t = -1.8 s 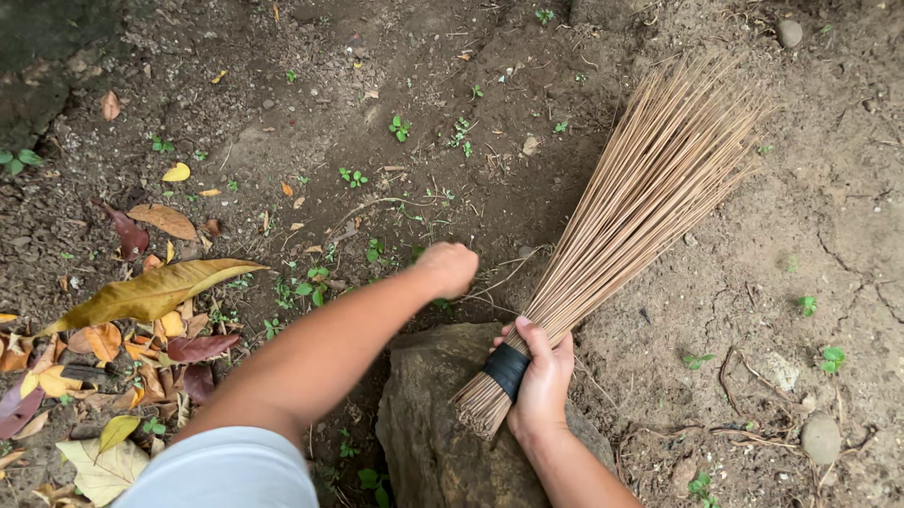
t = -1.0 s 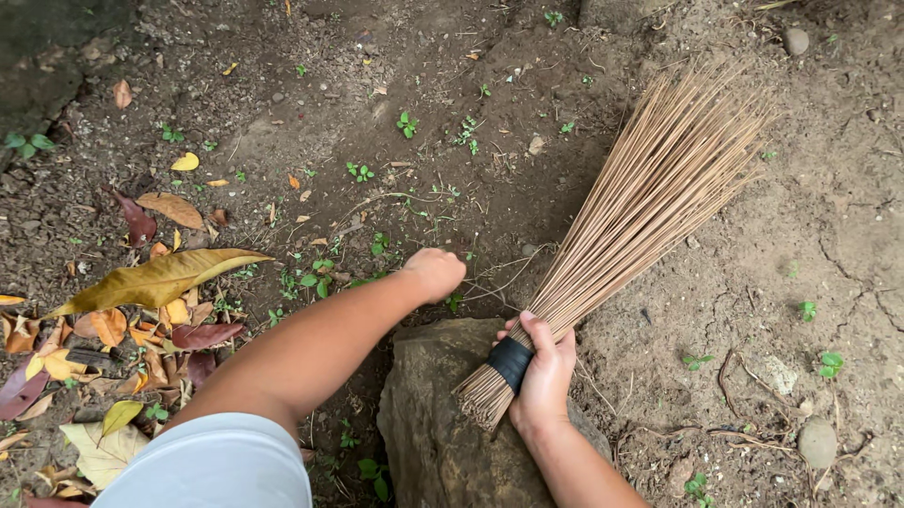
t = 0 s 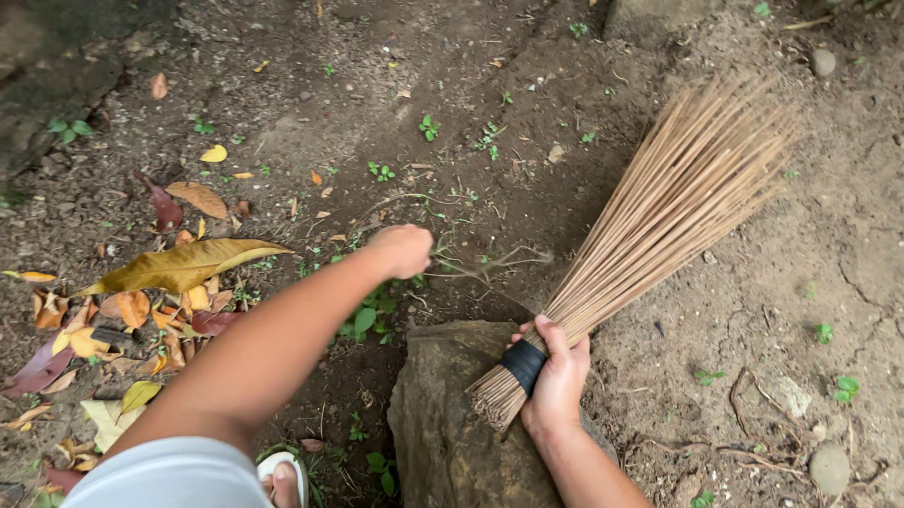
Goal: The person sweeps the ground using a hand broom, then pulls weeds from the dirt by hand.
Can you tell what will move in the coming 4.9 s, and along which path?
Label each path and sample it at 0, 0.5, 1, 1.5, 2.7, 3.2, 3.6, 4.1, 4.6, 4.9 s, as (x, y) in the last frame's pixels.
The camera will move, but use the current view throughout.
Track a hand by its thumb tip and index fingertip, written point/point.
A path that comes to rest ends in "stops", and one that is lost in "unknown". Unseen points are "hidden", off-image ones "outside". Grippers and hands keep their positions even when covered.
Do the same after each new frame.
stick hand broom: (638, 236) (637, 216) (609, 212) (611, 194) (604, 169) (598, 146) (580, 145) (578, 150) (587, 153) (579, 155)
bunch of broad-leaved green weeds: (373, 310) (353, 326) (283, 336) (312, 284) (312, 297) (308, 279) (333, 271) (328, 264) (328, 264) (359, 294)
left hand: (422, 264)/(414, 260) (398, 301)/(379, 289) (343, 278)/(333, 281) (381, 319)/(383, 318) (320, 261)/(318, 265) (406, 263)/(417, 243) (386, 242)/(392, 236) (408, 216)/(411, 204) (385, 211)/(380, 219) (391, 295)/(395, 272)
right hand: (543, 319)/(551, 319) (538, 316)/(548, 313) (517, 313)/(529, 307) (515, 312)/(532, 300) (510, 307)/(529, 293) (510, 287)/(531, 274) (496, 286)/(511, 274) (487, 299)/(504, 280) (494, 302)/(512, 283) (500, 303)/(517, 286)

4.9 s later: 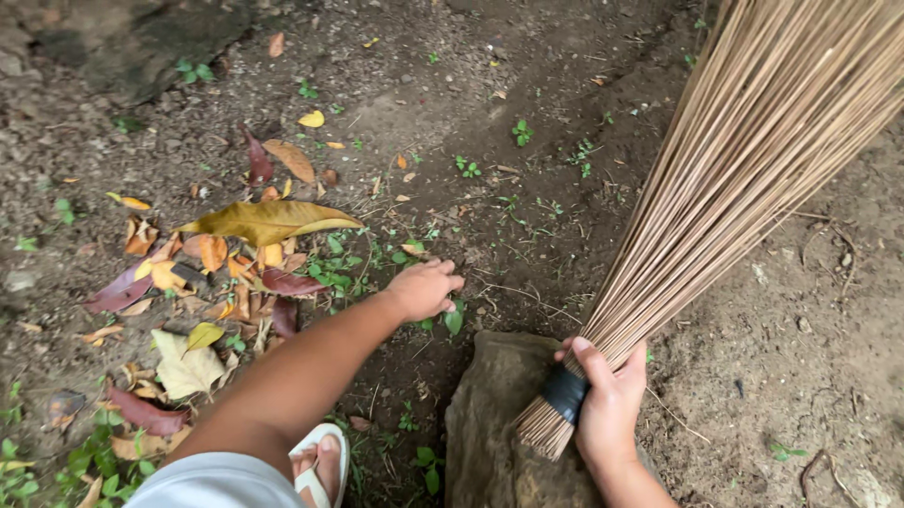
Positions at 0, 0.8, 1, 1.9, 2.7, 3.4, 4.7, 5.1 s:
stick hand broom: (695, 205) (644, 203) (637, 209) (634, 210) (628, 203) (618, 202) (617, 202) (605, 199)
bunch of broad-leaved green weeds: (441, 313) (409, 305) (409, 305) (409, 305) (409, 305) (397, 306) (356, 254) (356, 261)
left hand: (450, 311)/(456, 289) (387, 263)/(397, 246) (412, 262)/(433, 238) (406, 262)/(424, 245) (417, 232)/(416, 219) (438, 289)/(412, 284) (354, 294)/(351, 290) (372, 320)/(345, 313)
right hand: (583, 345)/(602, 329) (562, 341)/(578, 326) (560, 352)/(575, 336) (558, 354)/(576, 332) (553, 342)/(569, 316) (550, 341)/(565, 315) (553, 348)/(567, 331) (549, 341)/(563, 324)

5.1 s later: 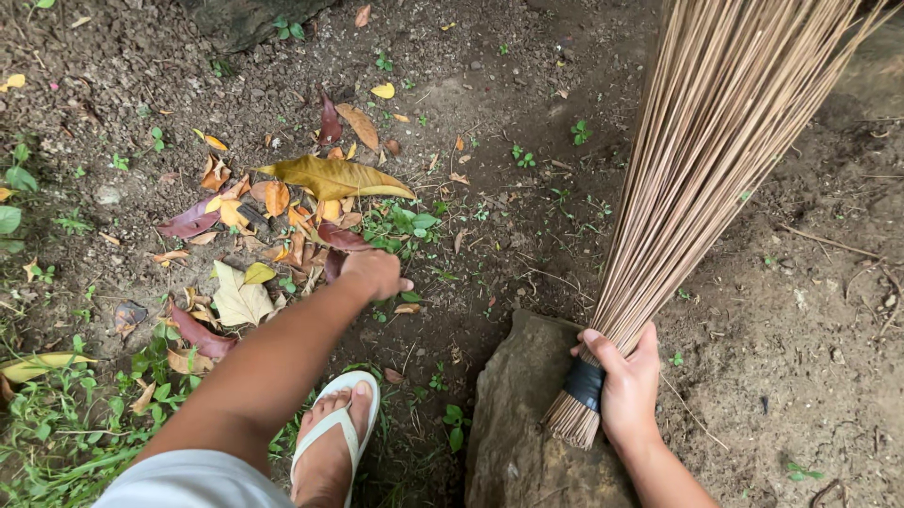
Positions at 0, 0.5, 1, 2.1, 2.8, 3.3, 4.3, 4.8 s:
stick hand broom: (678, 198) (680, 200) (677, 202) (672, 211) (646, 286) (630, 287) (564, 314) (537, 305)
left hand: (410, 289)/(384, 279) (391, 266)/(383, 260) (438, 267)/(439, 260) (448, 340)/(430, 329) (431, 373)/(432, 375) (482, 389)/(471, 363) (436, 473)/(417, 464) (398, 465)/(398, 458)
right hand: (593, 334)/(609, 320) (593, 334)/(608, 316) (591, 331)/(609, 315) (580, 339)/(598, 324) (591, 435)/(610, 403) (574, 427)/(597, 397) (524, 455)/(544, 415) (505, 445)/(525, 410)

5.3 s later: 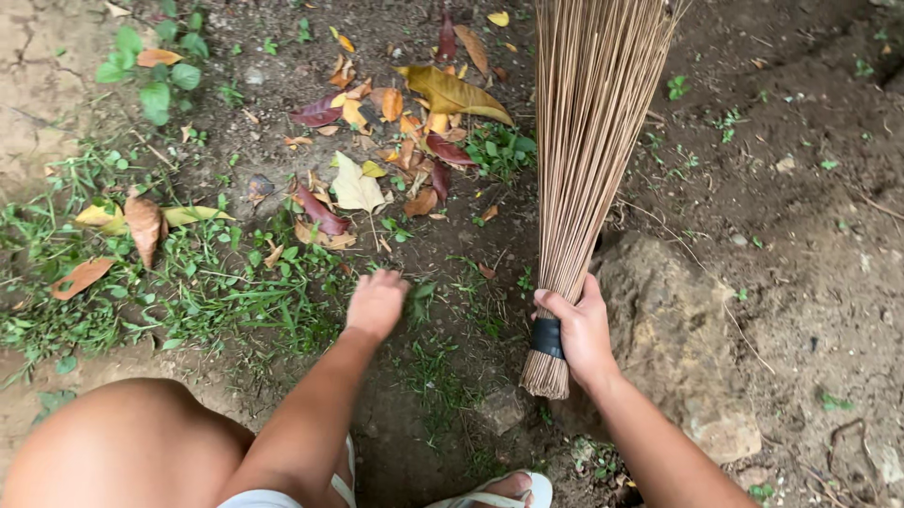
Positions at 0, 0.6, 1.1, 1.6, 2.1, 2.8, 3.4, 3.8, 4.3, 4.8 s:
stick hand broom: (579, 183) (565, 193) (580, 193) (559, 191) (546, 187) (539, 184) (535, 189) (548, 195) (583, 202) (607, 195)
left hand: (399, 300)/(402, 288) (462, 302)/(464, 281) (441, 280)/(440, 274) (433, 298)/(432, 290) (397, 248)/(400, 244) (386, 248)/(389, 247) (397, 241)/(398, 246) (416, 232)/(405, 231) (402, 221)/(396, 221) (513, 300)/(509, 282)
right hand: (542, 293)/(557, 272) (536, 312)/(552, 293) (548, 310)/(566, 291) (540, 313)/(560, 282) (534, 313)/(555, 281) (523, 310)/(537, 282) (524, 313)/(537, 290) (531, 318)/(546, 292) (562, 326)/(577, 302) (574, 316)/(589, 295)

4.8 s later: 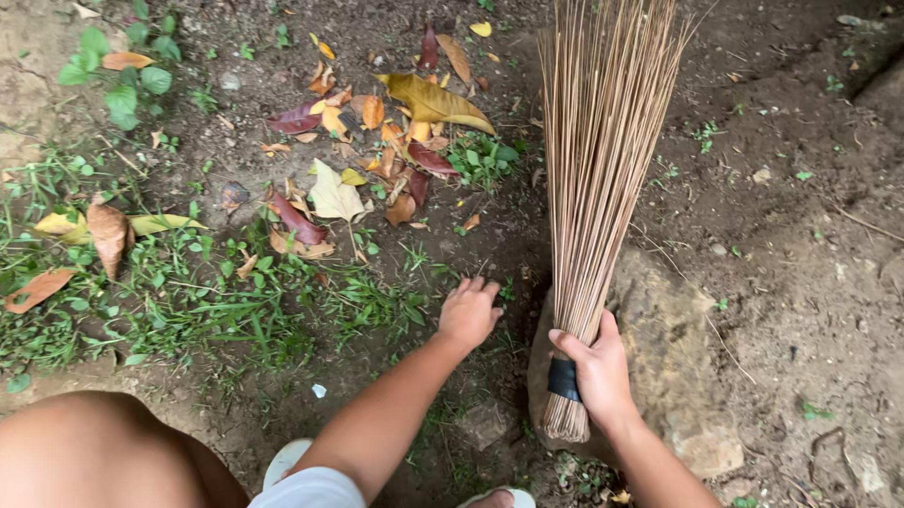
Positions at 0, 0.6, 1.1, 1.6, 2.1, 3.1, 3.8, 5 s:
stick hand broom: (593, 212) (601, 221) (598, 224) (566, 224) (500, 222) (398, 198) (397, 191) (394, 201)
clump of grassy weeds: (373, 302) (373, 302) (373, 302) hidden hidden (242, 333) (261, 297) (237, 258)
left hand: (496, 314)/(492, 295) (501, 325)/(495, 319) (480, 347)/(491, 327) (390, 325)/(393, 301) (305, 314)/(303, 307) (276, 332)/(277, 336) (312, 272)/(316, 263) (301, 299)/(298, 279)
right hand: (558, 334)/(574, 312) (563, 341)/(579, 320) (561, 345)/(577, 322) (540, 346)/(556, 323) (492, 345)/(506, 318) (394, 315)/(409, 286) (394, 302)/(408, 280) (390, 303)/(406, 280)

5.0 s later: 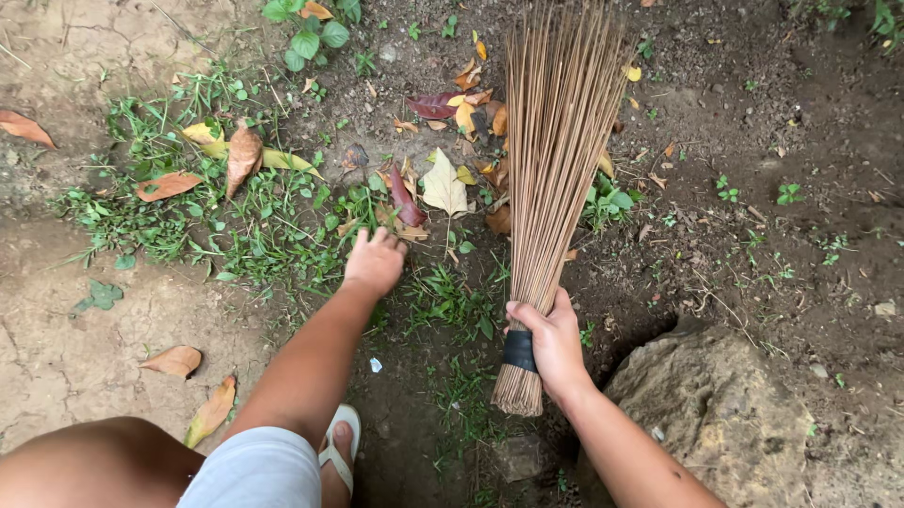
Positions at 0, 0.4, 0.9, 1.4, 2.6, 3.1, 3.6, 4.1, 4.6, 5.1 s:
stick hand broom: (548, 212) (544, 212) (547, 211) (553, 209) (555, 221) (563, 226) (563, 235) (560, 230) (563, 239) (570, 239)
clump of grassy weeds: (362, 214) (358, 217) (351, 227) (352, 223) (347, 237) stops
left hand: (399, 270)/(401, 250) (399, 259)/(389, 239) (401, 265)/(401, 263) (355, 254)/(355, 249) (410, 326)/(409, 323) (422, 281)/(416, 287) (439, 286)/(431, 263) (426, 298)/(426, 300) (452, 314)/(434, 312) (437, 306)/(430, 304)
right hand: (514, 305)/(528, 288) (518, 308)/(532, 289) (518, 309)/(532, 291) (524, 306)/(539, 289) (524, 316)/(536, 299) (529, 316)/(541, 300) (531, 321)/(545, 305) (528, 321)/(543, 301) (533, 329)/(548, 311) (536, 327)/(551, 312)

